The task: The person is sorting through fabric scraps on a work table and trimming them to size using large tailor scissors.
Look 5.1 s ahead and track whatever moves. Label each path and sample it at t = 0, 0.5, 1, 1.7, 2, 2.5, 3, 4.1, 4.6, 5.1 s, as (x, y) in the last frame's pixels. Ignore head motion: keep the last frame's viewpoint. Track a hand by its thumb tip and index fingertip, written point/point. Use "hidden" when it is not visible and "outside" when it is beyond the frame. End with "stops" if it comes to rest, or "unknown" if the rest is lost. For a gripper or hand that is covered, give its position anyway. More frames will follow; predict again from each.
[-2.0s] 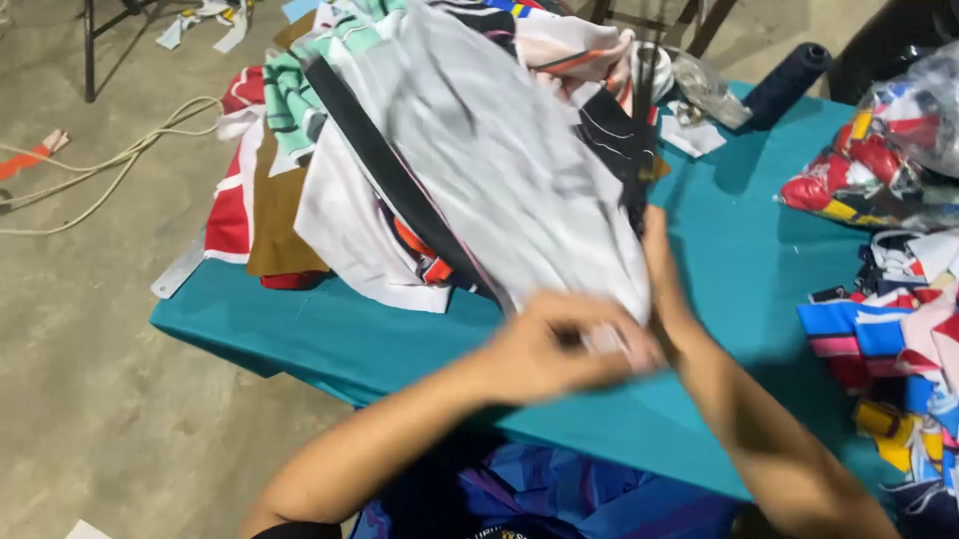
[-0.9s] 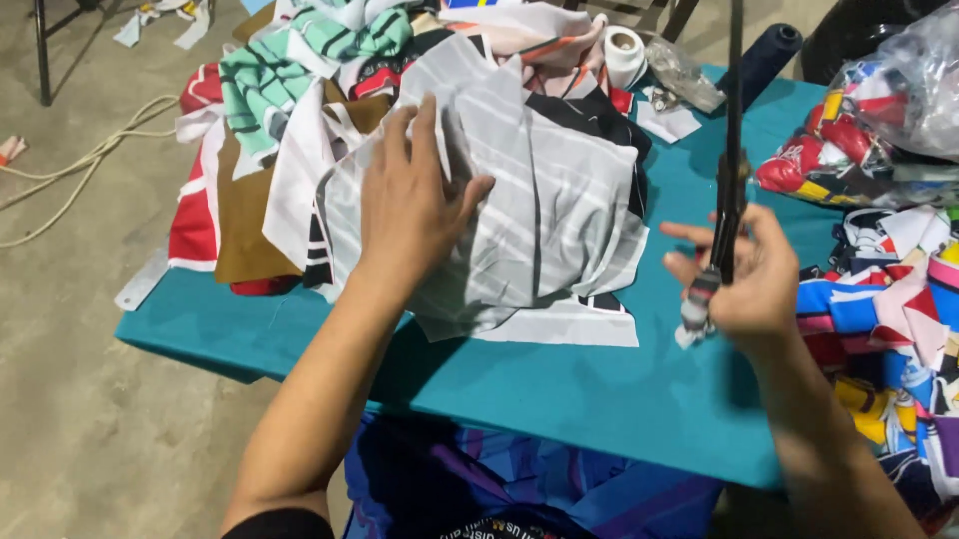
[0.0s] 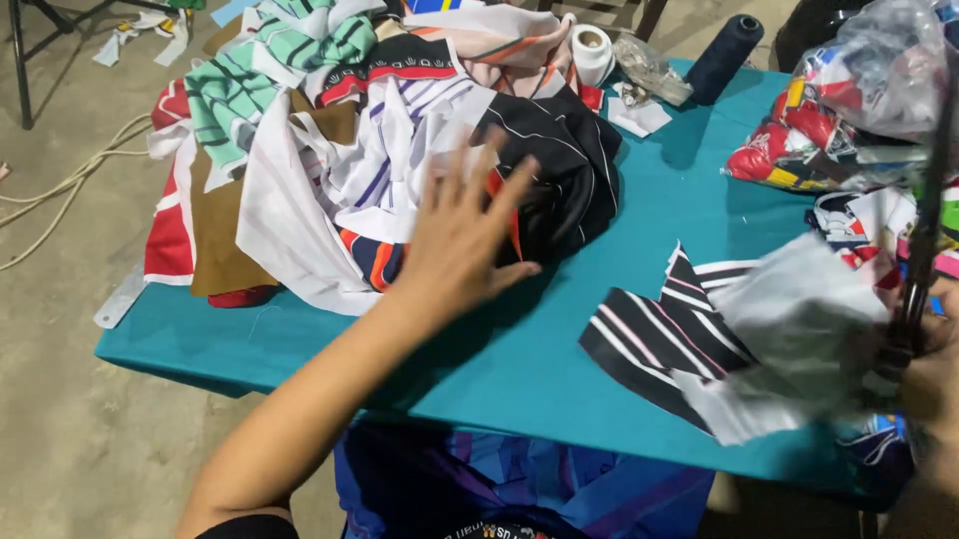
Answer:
large tailor scissors: (922, 247) (834, 206) (710, 207) (713, 222) (773, 214) (792, 219) (738, 228) (850, 303) (718, 215) (854, 200)
black fabric piece with white and pink stripes and pale reverse: (734, 337) (703, 350) (703, 350) (703, 350) (703, 350) (648, 266) (622, 275) (612, 298) (623, 286) (616, 277)
bunch of black pinstriped and navy-orange striped fabric: (479, 187) (475, 185) (443, 153) (398, 108) (380, 103) stops
left hand: (539, 275)/(539, 169) (484, 218)/(492, 161) unknown
right hand: (850, 335)/(897, 291) (798, 295)/(855, 250) (707, 292)/(743, 254) (701, 294)/(738, 259) (730, 280)/(780, 254) (725, 283)/(779, 263) (670, 281)/(735, 254) (787, 276)/(858, 280) (710, 290)/(743, 256) (764, 256)/(832, 250)

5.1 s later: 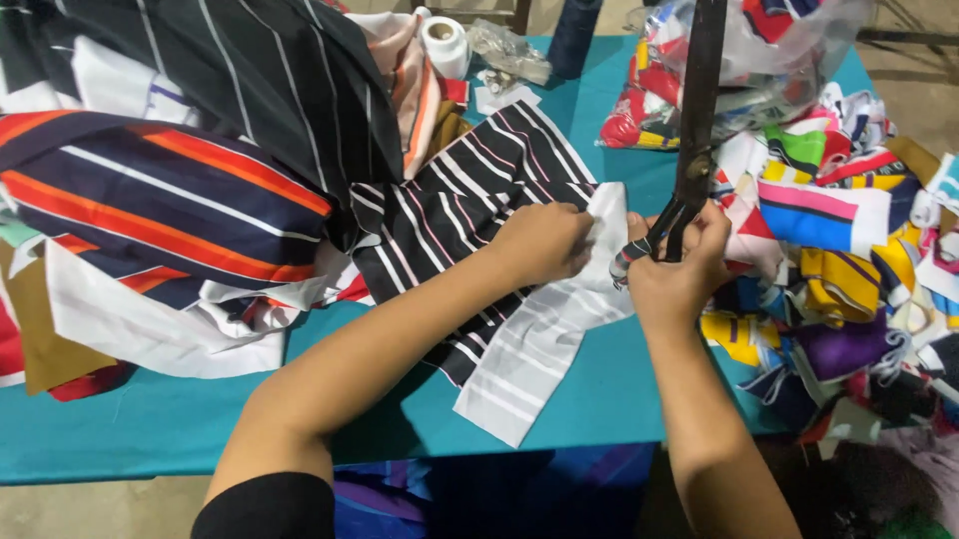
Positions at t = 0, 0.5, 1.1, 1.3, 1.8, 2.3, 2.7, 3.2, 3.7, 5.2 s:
large tailor scissors: (695, 150) (689, 184) (642, 172) (773, 179) (832, 230) (841, 175) (698, 187) (591, 175) (638, 160) (654, 152)
black fabric piece with white and pink stripes and pale reverse: (494, 269) (505, 268) (521, 248) (531, 242) (533, 239) (534, 255) (524, 275) (527, 287) (532, 289) (527, 267)
left hand: (589, 257)/(576, 241) (535, 174)/(517, 149) (528, 243)/(503, 213) (504, 290)/(504, 224) (514, 336)/(515, 307) (517, 431)/(536, 426) (466, 329)/(472, 306) (446, 257)/(452, 245) (542, 167)/(543, 144) (501, 223)/(508, 211)
right hand: (632, 219)/(686, 202) (620, 231)/(667, 214) (622, 239)/(663, 209) (688, 221)/(745, 216) (744, 227)/(790, 238) (746, 234)/(812, 228) (667, 249)/(687, 222) (627, 244)/(630, 199) (639, 211)/(669, 196) (632, 210)/(669, 186)

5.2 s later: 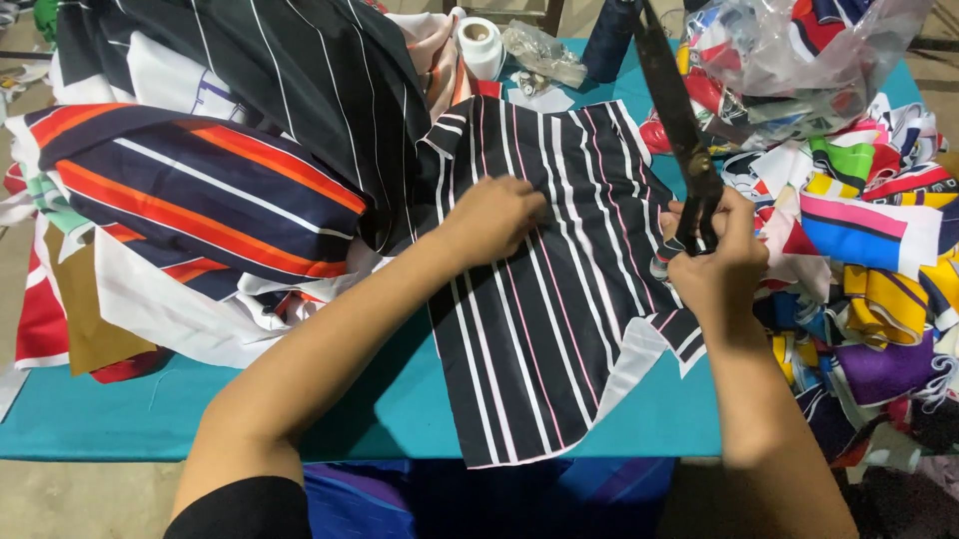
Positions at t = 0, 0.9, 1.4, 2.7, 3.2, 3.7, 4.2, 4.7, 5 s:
large tailor scissors: (692, 157) (807, 169) (656, 188) (701, 170) (656, 172) (638, 170) (659, 209) (740, 354) (809, 326)
black fabric piece with white and pink stripes and pale reverse: (554, 269) (561, 240) (552, 240) (547, 222) stops
left hand: (529, 225)/(537, 213) (688, 258)/(694, 234) (595, 250)/(587, 195) (522, 301)/(519, 255) (510, 307)/(511, 270) (421, 112)/(416, 105) (486, 330)/(489, 305) (473, 318)/(477, 309) (474, 353)/(481, 322)
right hand: (666, 216)/(707, 193) (741, 207)/(799, 203) (623, 240)/(663, 211) (651, 227)/(694, 201) (635, 235)/(669, 207) (627, 239)/(658, 210) (677, 287)/(688, 234) (756, 420)/(758, 347) (745, 392)/(741, 358)

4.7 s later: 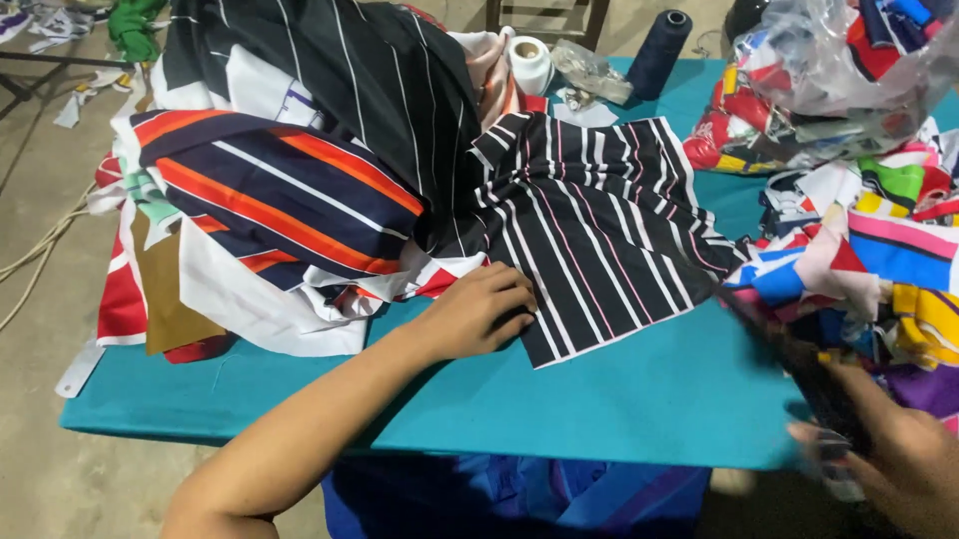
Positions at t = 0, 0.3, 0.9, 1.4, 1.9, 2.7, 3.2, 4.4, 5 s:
large tailor scissors: (794, 364) (869, 337) (719, 173) (713, 179) (703, 199) (680, 197) (736, 194) (692, 189) (688, 187)
black fabric piece with white and pink stripes and pale reverse: (596, 232) (599, 231) (592, 233) (591, 226) (593, 221) (587, 217) (605, 214) (585, 225) (585, 216)
left hand: (528, 317)/(532, 309) (528, 351)/(535, 322) (540, 358)/(522, 336) (535, 322)/(519, 322) (537, 300)/(572, 313) (544, 273)/(575, 273) (521, 266)/(561, 262) (523, 274)/(551, 268) (512, 291)/(526, 297)
right hand: (811, 431)/(813, 357) (799, 402)/(795, 367) (738, 257)/(745, 201) (704, 256)/(723, 223) (693, 269)/(723, 238) (716, 285)/(711, 246) (718, 266)/(746, 232) (670, 262)/(697, 234) (672, 263)/(700, 236)

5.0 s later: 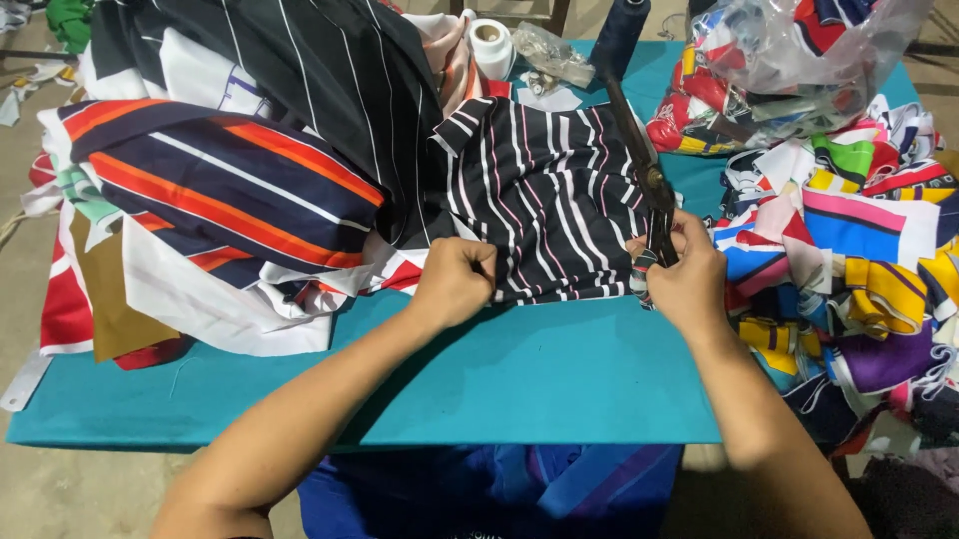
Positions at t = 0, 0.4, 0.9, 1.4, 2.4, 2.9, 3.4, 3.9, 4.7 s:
large tailor scissors: (647, 172) (651, 176) (634, 176) (602, 206) (755, 238) (689, 276) (695, 226) (704, 282) (730, 280)
black fabric piece with white and pink stripes and pale reverse: (547, 202) (554, 197) (555, 189) (571, 207) stops
left hand: (477, 281)/(491, 286) (482, 203)/(472, 259) (587, 229)/(567, 228) (575, 206)/(581, 191) (556, 305)/(570, 278) stops
right hand: (634, 248)/(661, 220) (635, 247)/(659, 218) (627, 252)/(651, 217) (606, 275)/(621, 230) (753, 333)/(774, 251) (715, 373)/(717, 291) (712, 311)/(709, 260) (728, 389)/(744, 299) (730, 367)/(758, 272)

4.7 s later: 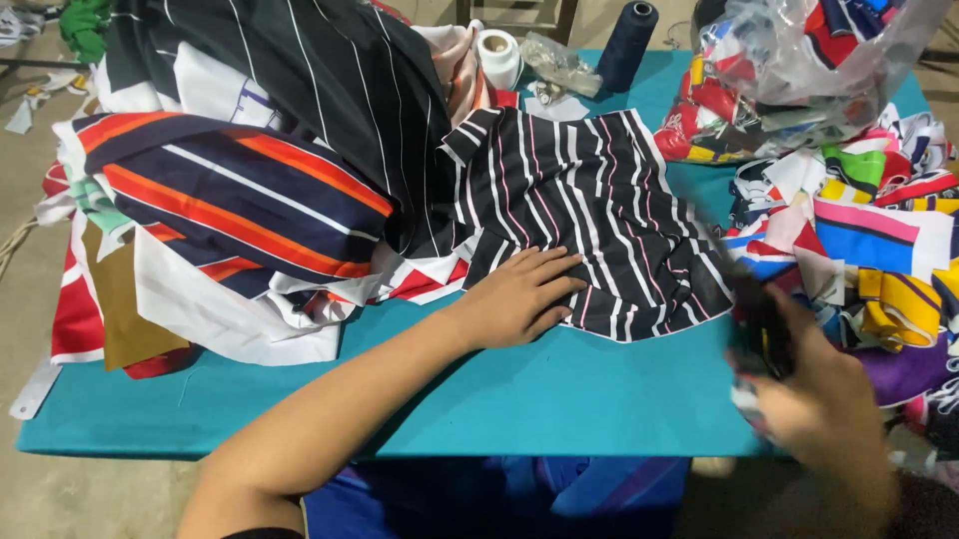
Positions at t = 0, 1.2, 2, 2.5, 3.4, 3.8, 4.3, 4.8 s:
large tailor scissors: (745, 292) (692, 289) (673, 236) (654, 239) (708, 190) (693, 208) (710, 177) (708, 175)
black fabric piece with white and pink stripes and pale reverse: (584, 222) (584, 222) (584, 222) (584, 222) (573, 256) (576, 268) (588, 255) (578, 256)
left hand: (569, 314)/(584, 287) (567, 313)/(582, 287) (572, 312)/(584, 291) (567, 312)/(579, 293) (598, 366)/(587, 367) (645, 161)/(643, 143) (659, 114)/(667, 87) (587, 222)/(595, 202)
right hand: (745, 380)/(773, 284) (700, 378)/(711, 293) (741, 244)/(737, 212) (713, 307)/(690, 243) (703, 249)/(703, 221) (672, 285)/(685, 234) (661, 263)/(706, 215) (656, 263)/(705, 216)

